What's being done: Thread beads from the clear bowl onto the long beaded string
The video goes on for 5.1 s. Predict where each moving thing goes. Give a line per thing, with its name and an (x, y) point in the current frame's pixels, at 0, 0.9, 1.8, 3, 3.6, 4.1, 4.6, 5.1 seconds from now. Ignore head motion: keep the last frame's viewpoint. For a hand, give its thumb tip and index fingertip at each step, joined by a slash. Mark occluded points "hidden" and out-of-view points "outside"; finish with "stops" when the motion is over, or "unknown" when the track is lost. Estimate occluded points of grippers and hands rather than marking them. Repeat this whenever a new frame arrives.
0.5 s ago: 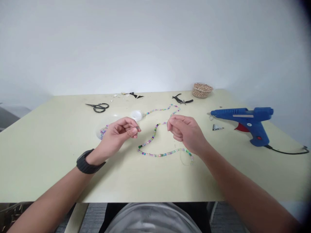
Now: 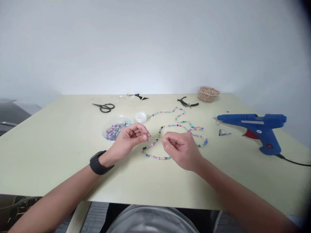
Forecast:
thin beading needle: (159, 138) (156, 139) (155, 142) (154, 144) (154, 147) hidden hidden hidden
small green bead: (149, 136) (150, 139) (152, 141) (153, 145) hidden hidden hidden hidden
left hand: (148, 137)/(147, 134) (151, 141)/(150, 139) (152, 143)/(150, 140) (153, 144)/(151, 146) (153, 146)/(154, 148) (145, 135)/(148, 137) (124, 116)/(128, 118) (137, 130)/(138, 127)
right hand: (164, 143)/(171, 151) (163, 145)/(167, 154) (162, 146)/(168, 154) (157, 146)/(161, 154) (153, 152)/(161, 158) (182, 127)/(179, 143) (232, 114)/(215, 130) (157, 144)/(161, 160)

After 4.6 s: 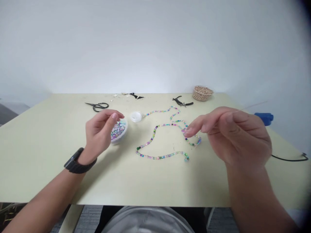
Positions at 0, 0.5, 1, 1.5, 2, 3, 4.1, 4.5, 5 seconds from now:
left hand: (117, 116)/(122, 118) (131, 130)/(132, 127) (147, 146)/(146, 154) (118, 130)/(119, 132) (115, 135)/(118, 137) (142, 142)/(143, 141) (142, 142)/(144, 142) (143, 145)/(144, 144) (145, 147)/(147, 145)
right hand: (221, 114)/(205, 130) (151, 144)/(155, 160) (148, 148)/(150, 161) (152, 144)/(154, 154) (152, 143)/(155, 154) (152, 145)/(158, 155) (153, 147)/(160, 156) (152, 147)/(159, 156) (149, 150)/(155, 159)

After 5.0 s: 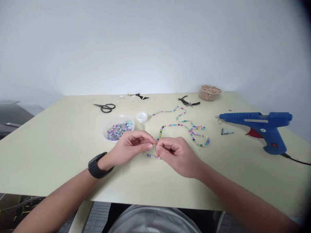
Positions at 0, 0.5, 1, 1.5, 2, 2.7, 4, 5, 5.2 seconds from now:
thin beading needle: (155, 146) (153, 144) (171, 135) (201, 120) (158, 141) hidden (156, 146) (156, 150) (155, 151)
left hand: (153, 146)/(155, 145) (152, 143)/(153, 146) (138, 127)/(140, 130) (122, 114)/(122, 115) (123, 121)/(127, 122) (126, 128)/(127, 130) (154, 147)/(154, 144) (154, 153)/(154, 149) (156, 154)/(154, 150)
right hand: (157, 150)/(163, 159) (153, 152)/(157, 155) (170, 136)/(169, 154) (192, 129)/(182, 148) (158, 142)/(164, 158) (158, 141)/(152, 150) (157, 148)/(170, 158) (156, 151)/(170, 161) (155, 152)/(170, 162)

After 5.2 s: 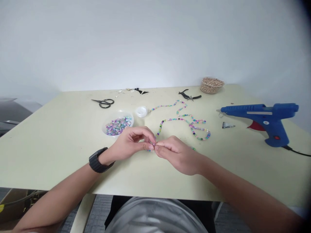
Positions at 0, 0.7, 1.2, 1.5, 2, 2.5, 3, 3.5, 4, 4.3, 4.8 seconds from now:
thin beading needle: (155, 146) (155, 147) (154, 148) (154, 148) (153, 147) (153, 148) (154, 147) (154, 145) (154, 144) (155, 141) (154, 138)
left hand: (155, 148)/(154, 145) (156, 150)/(155, 146) (153, 149)/(154, 147) (153, 148)/(154, 147) (152, 145)/(153, 148) (153, 143)/(153, 146) (131, 116)/(136, 122) (131, 116)/(131, 116) (153, 140)/(151, 148) (151, 139)/(150, 144) (120, 127)/(124, 130)
right hand: (155, 147)/(170, 156) (155, 148)/(162, 163) (154, 148)/(149, 163) (153, 148)/(149, 162) (152, 146)/(147, 158) (151, 153)/(150, 163) (178, 134)/(176, 158) (167, 134)/(172, 153) (153, 144)/(158, 159) (155, 143)/(158, 152) (156, 139)/(159, 149)

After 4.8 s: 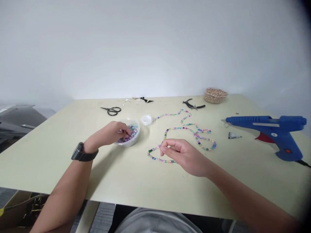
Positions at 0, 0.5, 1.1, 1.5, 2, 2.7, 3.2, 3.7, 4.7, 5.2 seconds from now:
thin beading needle: (159, 146) (160, 146) (160, 149) (160, 149) (160, 148) (159, 149) (159, 151) (159, 150) (159, 150) (160, 153)
small lilac bead: hidden hidden (155, 144) (156, 146) (157, 147) (156, 147) (156, 147) (156, 147) (157, 148) (158, 151)
left hand: (127, 134)/(130, 137) (131, 132)/(132, 134) (153, 147)/(153, 143) (155, 149)/(153, 145) (156, 150)/(154, 147) (156, 150)/(154, 146) (156, 150)/(154, 146) (156, 150)/(154, 146) (156, 151)/(154, 147) (158, 155)/(157, 151)
right hand: (162, 148)/(164, 158) (162, 148)/(164, 157) (164, 153)/(169, 162) (163, 155)/(169, 163) (162, 155)/(168, 163) (162, 155)/(168, 162) stops

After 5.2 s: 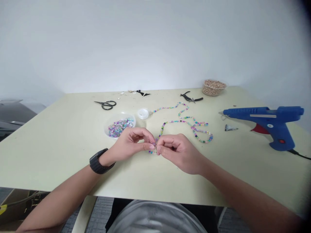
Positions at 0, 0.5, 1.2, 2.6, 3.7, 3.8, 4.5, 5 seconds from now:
thin beading needle: (156, 147) (154, 148) (196, 129) (163, 137) (158, 143) (158, 143) (157, 144) (157, 146)
small blue bead: hidden hidden hidden (147, 132) (154, 141) (154, 142) (154, 144) (155, 145)
left hand: (155, 149)/(153, 145) (154, 147)/(153, 148) (121, 122)/(123, 124) (146, 133)/(145, 130) (155, 146)/(153, 141) (155, 146)/(153, 142) (155, 149)/(154, 143) (157, 149)/(154, 144)
right hand: (157, 149)/(162, 157) (153, 152)/(155, 159) (183, 135)/(176, 151) (165, 137)/(178, 150) (159, 148)/(174, 155) stops

